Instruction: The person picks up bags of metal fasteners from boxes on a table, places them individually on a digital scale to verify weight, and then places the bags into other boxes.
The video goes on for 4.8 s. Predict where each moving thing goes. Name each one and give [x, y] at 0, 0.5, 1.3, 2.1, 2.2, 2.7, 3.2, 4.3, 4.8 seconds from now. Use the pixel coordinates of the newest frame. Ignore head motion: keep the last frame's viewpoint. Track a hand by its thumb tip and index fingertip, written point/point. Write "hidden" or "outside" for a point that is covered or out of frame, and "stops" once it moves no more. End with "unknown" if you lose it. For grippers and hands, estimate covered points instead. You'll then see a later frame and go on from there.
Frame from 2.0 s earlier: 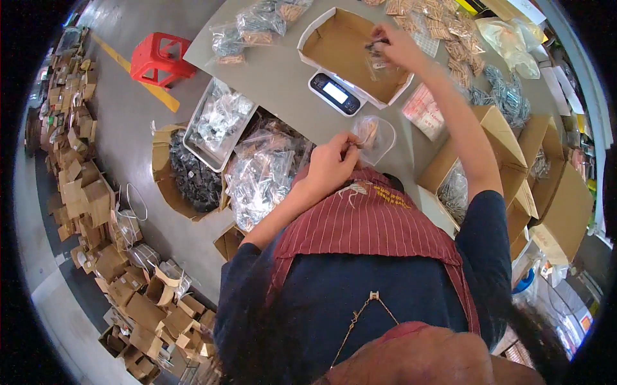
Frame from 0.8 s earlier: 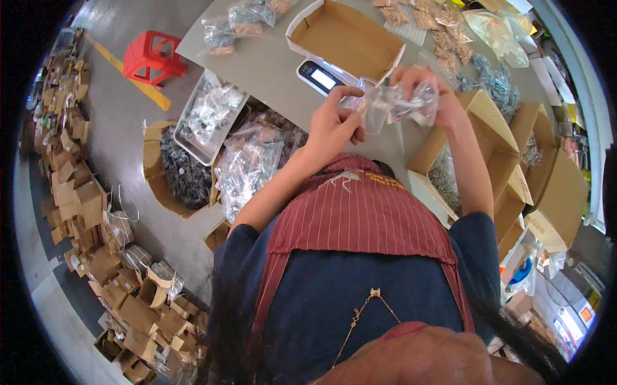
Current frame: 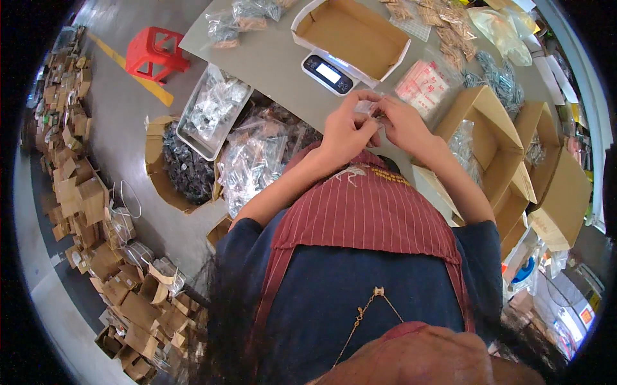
clear zip bag with hardware packets: [369, 114] [372, 118] [374, 109] [382, 124] [380, 131] [375, 130] [371, 126] [355, 121] [209, 13]
left hand: [371, 121]/[373, 99] [377, 125]/[378, 103] [381, 98]/[389, 86] [363, 126]/[366, 119] [360, 130]/[365, 125] [365, 118]/[368, 109] [366, 112]/[364, 102] [324, 101]/[312, 89] outside
right hand: [388, 119]/[376, 111] [383, 133]/[378, 128] [378, 132]/[380, 126] [409, 140]/[412, 141] [408, 143]/[409, 145] [393, 126]/[394, 117] [378, 117]/[379, 107] [410, 135]/[412, 130] [488, 118]/[491, 112]

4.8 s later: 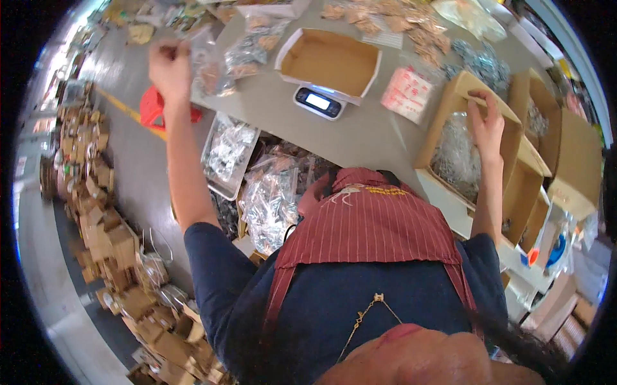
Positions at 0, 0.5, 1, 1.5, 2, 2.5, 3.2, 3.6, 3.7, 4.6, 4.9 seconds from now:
clear zip bag with hardware packets: [205, 65] [227, 78] stops
small bag of silver screws: hidden hidden [455, 132] [452, 139] [489, 117] [473, 132] [475, 135] [475, 135] [475, 135] hidden hidden
small bag of bluish bolts: hidden hidden hidden hidden hidden hidden [487, 83] [509, 75] [517, 81] [535, 115] [507, 142]
small bag of wooden dowels: hidden hidden hidden hidden hidden hidden hidden [419, 46] [446, 42] [503, 146] [495, 154]
left hand: [191, 42]/[182, 45] [296, 67]/[295, 62] [383, 138]/[388, 133] [457, 116]/[457, 108] [484, 98]/[483, 100] [483, 109]/[484, 117] [477, 75]/[476, 71] [417, 55]/[398, 45] [434, 50]/[416, 44] [504, 133]/[503, 133] [488, 129]/[484, 125]
right hand: [474, 103]/[475, 96] [456, 133]/[462, 126] [470, 161]/[468, 158] [449, 169]/[449, 165] [511, 184]/[507, 182] [533, 143]/[529, 140] [484, 87]/[486, 84] [507, 72]/[504, 72] [514, 77]/[510, 76] [533, 121]/[531, 115] [531, 169]/[531, 159]

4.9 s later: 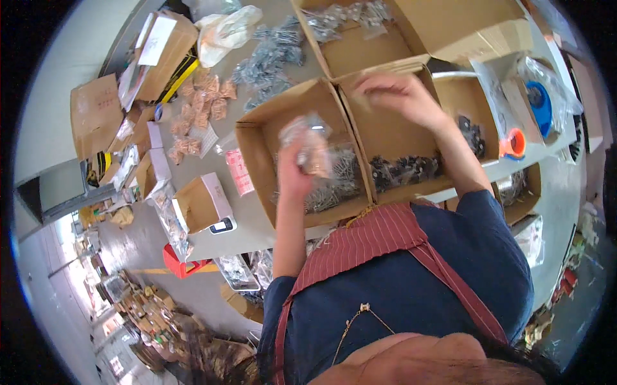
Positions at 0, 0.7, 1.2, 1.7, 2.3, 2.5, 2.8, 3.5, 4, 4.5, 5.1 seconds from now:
small bag of bluish bolts: [310, 133] [172, 215] [198, 220] stops
small bag of wooden dowels: [314, 156] [176, 217] [200, 209] stops
small packet of metal fittings: hidden hidden hidden [414, 146] [322, 168] [285, 177] [243, 189] [191, 202] stops
small packet of black fittings: hidden hidden [400, 160] [411, 162] [321, 176] [280, 190] [238, 194] [190, 196] stops
small bag of silver screws: hidden hidden hidden [310, 157] [305, 183] [286, 204] [248, 199] [207, 188] stops
clear zip bag with red seal line: hidden hidden hidden hidden hidden hidden hidden [256, 140] [263, 145] [200, 187] [219, 257]
left hand: [294, 138]/[300, 127] [165, 212]/[170, 204] [181, 205]/[173, 203] [303, 171]/[298, 156] [268, 184]/[284, 178] [247, 195]/[265, 185] [211, 211]/[218, 194] [267, 180]/[281, 171] [276, 184]/[288, 174] [236, 212]/[225, 194] [218, 261]/[216, 257]
right hand: [381, 100]/[369, 92] [466, 116]/[472, 111] [395, 150]/[394, 142] [406, 157]/[392, 145] [299, 169]/[290, 170] [256, 207]/[255, 192] [223, 174]/[224, 166] [247, 127]/[250, 127] [256, 132]/[257, 129] [207, 187]/[204, 178] [229, 253]/[228, 248]

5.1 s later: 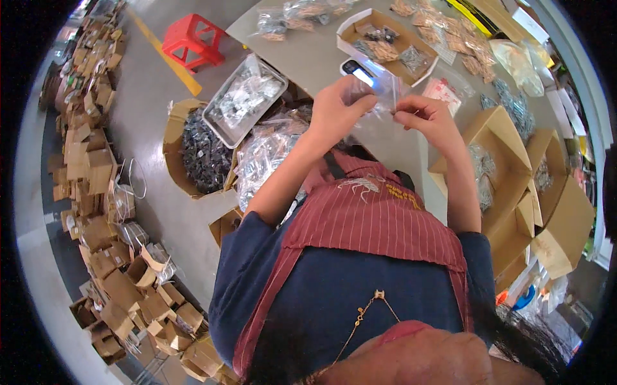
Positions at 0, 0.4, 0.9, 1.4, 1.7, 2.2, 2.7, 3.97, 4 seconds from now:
small bag of silver screws: [414, 60] [414, 60] [414, 60] [414, 60] [414, 60] [411, 60] [414, 70] [381, 63] [383, 64]
clear zip bag with red seal line: [376, 100] [344, 111] [356, 132] [350, 123] [339, 116] [300, 110] [323, 96] [367, 94] [367, 95]
left hand: [374, 101]/[369, 93] [352, 119]/[342, 110] [378, 141]/[374, 142] [342, 131]/[338, 124] [333, 135]/[333, 118] [290, 115]/[281, 108] [312, 98]/[306, 97] [363, 89]/[355, 88] [363, 89]/[355, 87]
right hand: [400, 117]/[397, 112] [370, 133]/[376, 133] [382, 145]/[381, 149] [386, 127]/[386, 109] [360, 127]/[353, 107] [407, 55]/[408, 43] [414, 63]/[411, 55] [415, 80]/[391, 49] [412, 83]/[390, 50]

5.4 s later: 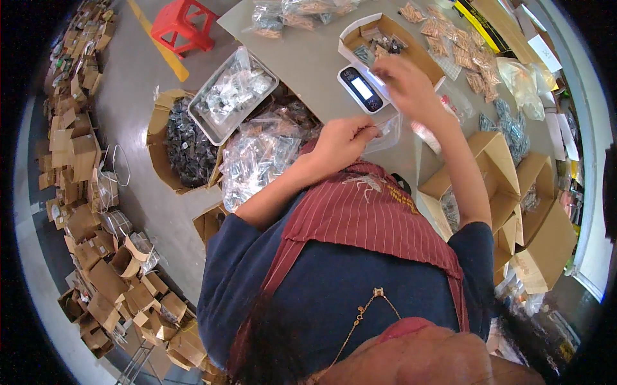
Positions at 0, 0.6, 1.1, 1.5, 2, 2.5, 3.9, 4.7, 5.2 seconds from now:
small bag of bluish bolts: [363, 55] [363, 55] [363, 55] [363, 55] [363, 55] [383, 54] hidden hidden hidden
small bag of wooden dowels: [380, 53] [391, 116] [384, 131] [378, 135] [373, 133] [374, 139] hidden hidden hidden
small packet of metal fittings: [375, 38] [375, 38] [375, 38] [375, 38] [375, 38] [375, 38] [375, 38] [375, 38] [382, 48]
small packet of black fittings: [394, 45] [394, 45] [394, 45] [394, 45] [394, 45] hidden [402, 49] [376, 70] [378, 65]
left hand: [376, 132]/[378, 134] [375, 126]/[375, 123] [380, 131]/[383, 126] [371, 129]/[380, 121] [377, 135]/[385, 113] [356, 134]/[359, 127] [371, 124]/[380, 117] [368, 121]/[376, 113] [369, 120]/[375, 112]
right hand: [391, 89]/[377, 67] [417, 109]/[396, 93] [399, 150]/[389, 140] [399, 141]/[396, 121] [405, 79]/[404, 67] [393, 54]/[391, 54] [406, 54]/[405, 41] [387, 76]/[378, 65] [379, 73]/[374, 54]

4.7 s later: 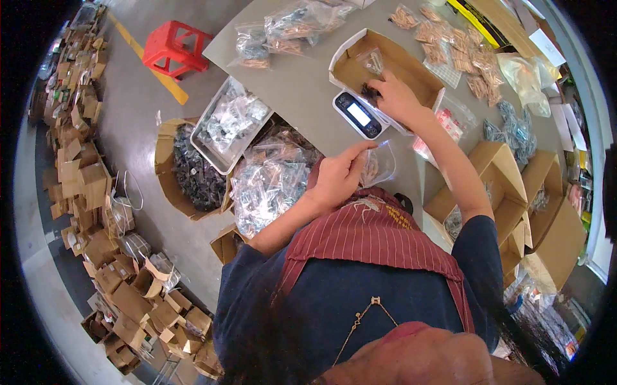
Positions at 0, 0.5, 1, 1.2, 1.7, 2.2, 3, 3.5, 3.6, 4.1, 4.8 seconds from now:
small packet of metal fittings: [372, 62] [371, 69] [387, 153] [376, 178] hidden hidden hidden hidden hidden hidden hidden
small packet of black fittings: [369, 91] [371, 84] [392, 146] [380, 167] [364, 181] hidden hidden hidden hidden hidden hidden
clear zip bag with red seal line: [378, 165] [379, 164] [368, 157] [364, 163] [363, 171] [391, 165] [390, 182] [394, 187] [395, 187] [375, 194] [337, 172]
left hand: [364, 155]/[372, 145] [365, 154]/[371, 143] [353, 141]/[359, 132] [351, 146]/[357, 136] [340, 162]/[349, 145] [372, 160]/[374, 150] [384, 176]/[382, 169] [386, 180]/[389, 176] [385, 181]/[388, 177] [369, 182]/[370, 179] [310, 159]/[308, 155]
right hand: [382, 93]/[371, 82] [373, 90]/[366, 70] [389, 152]/[384, 124] [399, 164]/[384, 142] [397, 173]/[393, 167] [405, 180]/[408, 169] [402, 187]/[404, 178] [400, 185]/[403, 171] [400, 185]/[403, 174] [393, 186]/[394, 181] [381, 177]/[380, 166]

